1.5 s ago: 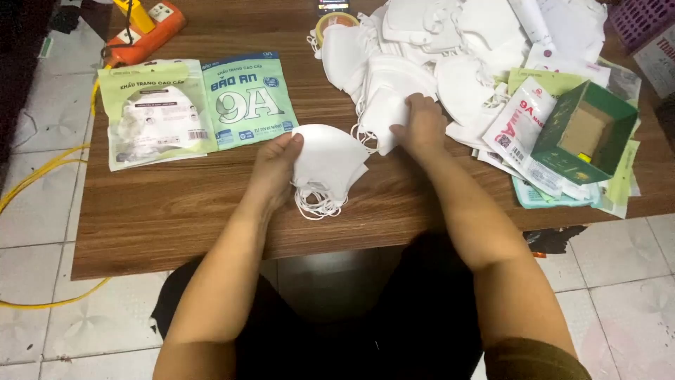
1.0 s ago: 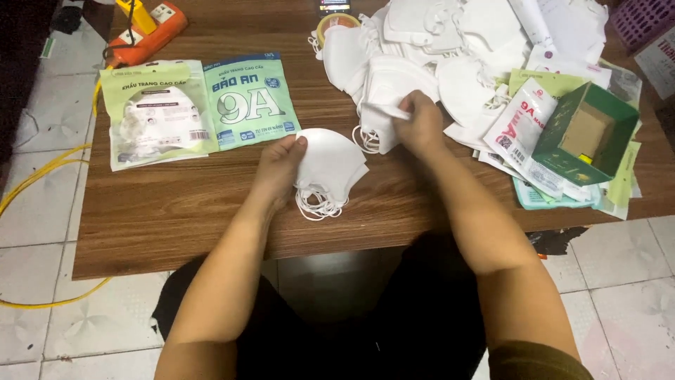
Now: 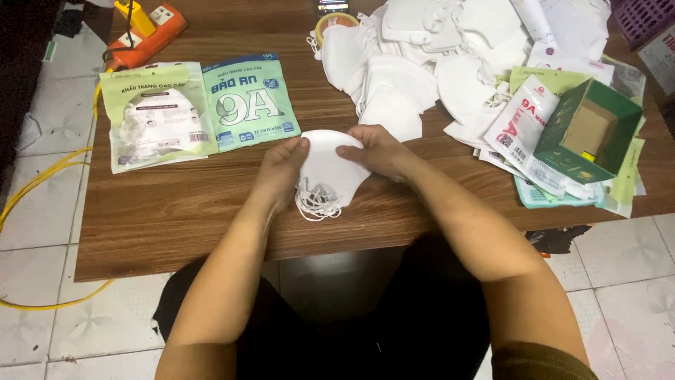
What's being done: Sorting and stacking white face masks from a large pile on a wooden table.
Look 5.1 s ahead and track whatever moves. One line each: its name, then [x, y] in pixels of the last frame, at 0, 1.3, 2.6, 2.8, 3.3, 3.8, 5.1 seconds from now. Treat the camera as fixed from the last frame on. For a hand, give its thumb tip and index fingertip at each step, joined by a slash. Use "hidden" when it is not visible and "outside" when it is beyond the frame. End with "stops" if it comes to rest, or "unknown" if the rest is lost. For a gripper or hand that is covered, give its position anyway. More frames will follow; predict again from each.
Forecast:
white face mask: [392, 110] [360, 124] [338, 162] [336, 163] [329, 158] hidden hidden
white face mask: hidden hidden [387, 92] [386, 94] [380, 92] [341, 158] [339, 157]
left hand: [309, 141]/[320, 137] [299, 138]/[310, 136] [307, 141]/[318, 137] [307, 142]/[318, 139] [301, 138]/[308, 135] [303, 137]/[313, 134] [299, 132]/[313, 133]
right hand: [336, 152]/[335, 151] [374, 113]/[374, 106] [399, 97]/[406, 70] [403, 96]/[407, 79] [401, 79]/[406, 68] [346, 138]/[345, 122] [349, 131]/[347, 123]

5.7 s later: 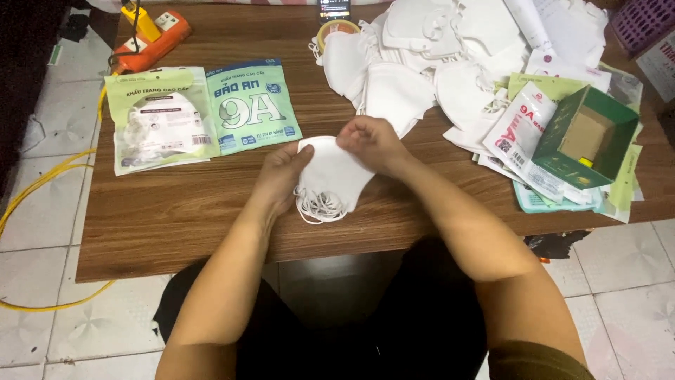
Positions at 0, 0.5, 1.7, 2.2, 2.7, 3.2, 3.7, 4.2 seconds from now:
white face mask: [398, 94] [388, 99] [332, 165] [330, 170] [333, 171] [338, 176] [334, 172] hidden
white face mask: hidden hidden [396, 95] [396, 95] [396, 95] [389, 98] [378, 95] [337, 164]
left hand: [313, 149]/[319, 146] [315, 150]/[322, 149] [310, 143]/[318, 143] [314, 145]/[320, 147] [316, 156]/[306, 120] [317, 169]/[328, 160] [314, 165]/[324, 156] [315, 144]/[320, 150]
right hand: [339, 140]/[339, 135] [402, 113]/[413, 81] [341, 148]/[344, 145] [336, 155]/[339, 150] [337, 163]/[336, 152] [409, 112]/[423, 85] [411, 87]/[412, 84] [357, 147]/[357, 147]

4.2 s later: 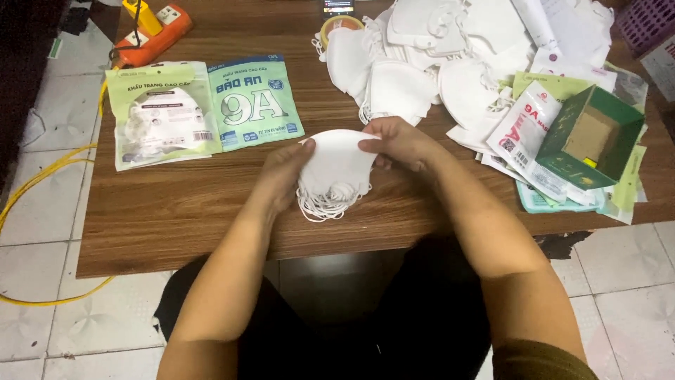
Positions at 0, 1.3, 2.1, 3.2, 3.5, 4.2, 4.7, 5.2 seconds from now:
white face mask: [340, 163] [342, 177] hidden hidden hidden hidden hidden hidden
white face mask: [401, 90] [393, 93] [335, 147] [330, 161] [331, 164] [347, 166] [338, 169] [332, 153]
left hand: [317, 142]/[323, 148] [322, 155]/[330, 157] [296, 130]/[312, 129] [305, 137]/[317, 136] [308, 137]/[322, 138] [312, 138]/[326, 139] [321, 145]/[332, 145] [313, 147]/[317, 142]
right hand: [360, 146]/[360, 145] [415, 84]/[420, 82] [355, 123]/[358, 111] [333, 154]/[330, 134] [333, 154]/[326, 132] [349, 138]/[350, 128] [331, 147]/[336, 124] [360, 117]/[362, 111]

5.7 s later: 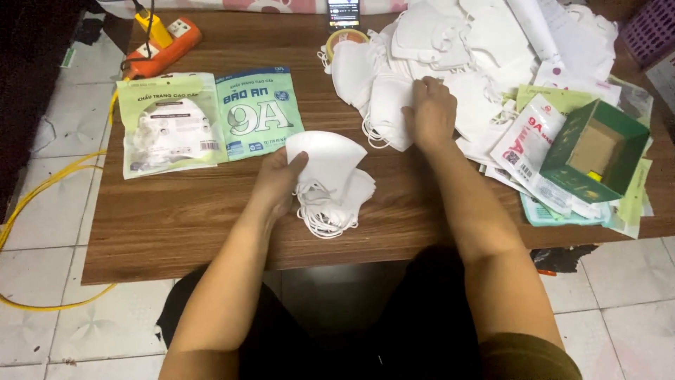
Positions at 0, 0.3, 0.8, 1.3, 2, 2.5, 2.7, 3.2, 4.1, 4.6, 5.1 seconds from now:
small stack of white masks: [325, 164] [325, 162] [323, 162] [324, 161] [322, 162] [309, 161] [325, 168] [331, 172] [320, 161] [318, 165] [331, 169]
white face mask: [326, 160] [326, 159] [324, 159] [325, 158] [323, 159] [306, 153] hidden hidden hidden hidden hidden
white face mask: [391, 109] [392, 110] [394, 123] [392, 132] [395, 135] [353, 154] [338, 165] [336, 171] [322, 157] hidden hidden
white face mask: hidden hidden hidden hidden hidden hidden hidden [400, 118] [392, 115] [340, 157] [335, 166]
left hand: [310, 155]/[311, 148] [309, 153]/[310, 146] [308, 153]/[310, 145] [306, 154]/[309, 145] [304, 154]/[306, 145] [303, 149]/[304, 136] [306, 145]/[312, 133] [318, 153]/[321, 143] [298, 144]/[302, 135] [301, 142]/[309, 135] [299, 138]/[311, 133]
right hand: [409, 109]/[418, 84] [414, 103]/[413, 99] [417, 107]/[418, 99] [405, 137]/[416, 119] [408, 128]/[418, 115] [356, 143]/[359, 138] [335, 154]/[343, 156] [333, 157]/[342, 160] [412, 111]/[418, 105] [348, 148]/[349, 145] [340, 154]/[342, 152]

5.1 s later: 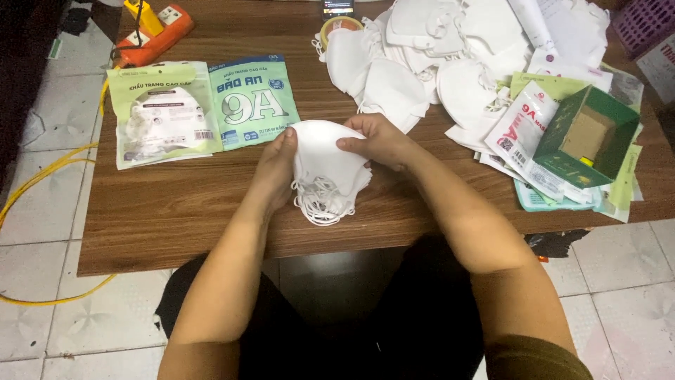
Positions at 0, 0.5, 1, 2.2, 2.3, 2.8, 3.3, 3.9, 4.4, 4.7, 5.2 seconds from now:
stack of white masks: [337, 195] [337, 195] [337, 195] [337, 195] [337, 195] [339, 193] [392, 114] [394, 107] stops
small stack of white masks: [327, 158] [326, 156] [327, 161] [310, 151] [301, 146] [299, 143] [316, 158] [320, 169] [325, 173] [325, 167] [327, 168]
white face mask: [394, 89] [394, 89] [386, 99] [314, 141] [305, 137] [302, 134] [321, 150] [324, 164] hidden hidden hidden
white face mask: hidden hidden hidden hidden hidden hidden hidden [388, 110] [339, 155] [330, 159] [330, 161]
left hand: [295, 127]/[307, 122] [304, 139]/[308, 128] [307, 144]/[311, 135] [288, 134]/[287, 127] [280, 131]/[281, 124] [276, 127]/[276, 118] [294, 141]/[268, 103] [305, 154]/[313, 143] [311, 138]/[313, 136] [305, 142]/[310, 141] [308, 143]/[313, 145]
right hand: [337, 143]/[338, 142] [371, 113]/[373, 108] [403, 106]/[409, 95] [352, 127]/[361, 113] [345, 154]/[356, 129] [326, 192]/[340, 162] [407, 116]/[415, 93] [406, 97]/[409, 91] [347, 133]/[350, 124] [345, 129]/[347, 122] [391, 129]/[404, 98]

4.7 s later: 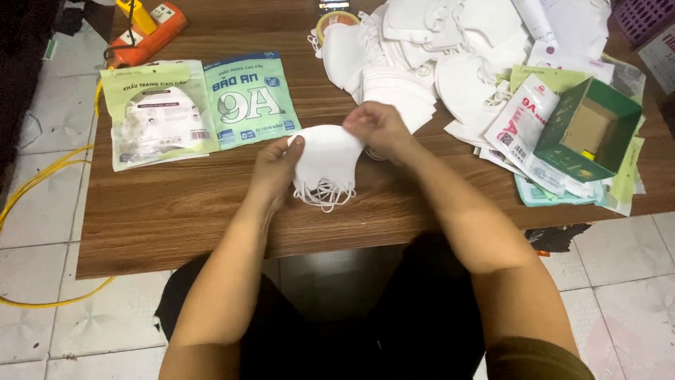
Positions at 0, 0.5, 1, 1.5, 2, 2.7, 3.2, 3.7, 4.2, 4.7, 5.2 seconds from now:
small stack of white masks: [325, 165] [326, 166] [324, 167] [324, 168] [322, 168] [331, 172] [333, 174] [333, 174] [331, 173] [316, 170] [332, 177]
white face mask: hidden [384, 121] [383, 123] [383, 123] [381, 120] [340, 164] [338, 167] [338, 165] [336, 165] [315, 159] hidden
white face mask: hidden hidden hidden hidden hidden [403, 113] [403, 113] [384, 125] [381, 125] [360, 141] [341, 171]
left hand: [304, 140]/[309, 138] [307, 141]/[312, 143] [305, 141]/[310, 142] [307, 142]/[312, 143] [304, 144]/[310, 145] [312, 142]/[322, 146] [318, 149]/[325, 149] [317, 149]/[324, 148] [315, 148]/[321, 147] [305, 145]/[312, 144] [315, 149]/[322, 149]
right hand: [345, 126]/[346, 118] [391, 125]/[404, 93] [399, 112]/[402, 101] [398, 119]/[402, 101] [392, 102]/[395, 93] [343, 148]/[342, 143] [338, 153]/[337, 149] [395, 119]/[404, 98] [395, 115]/[399, 108] [366, 126]/[366, 118] [341, 152]/[338, 149]

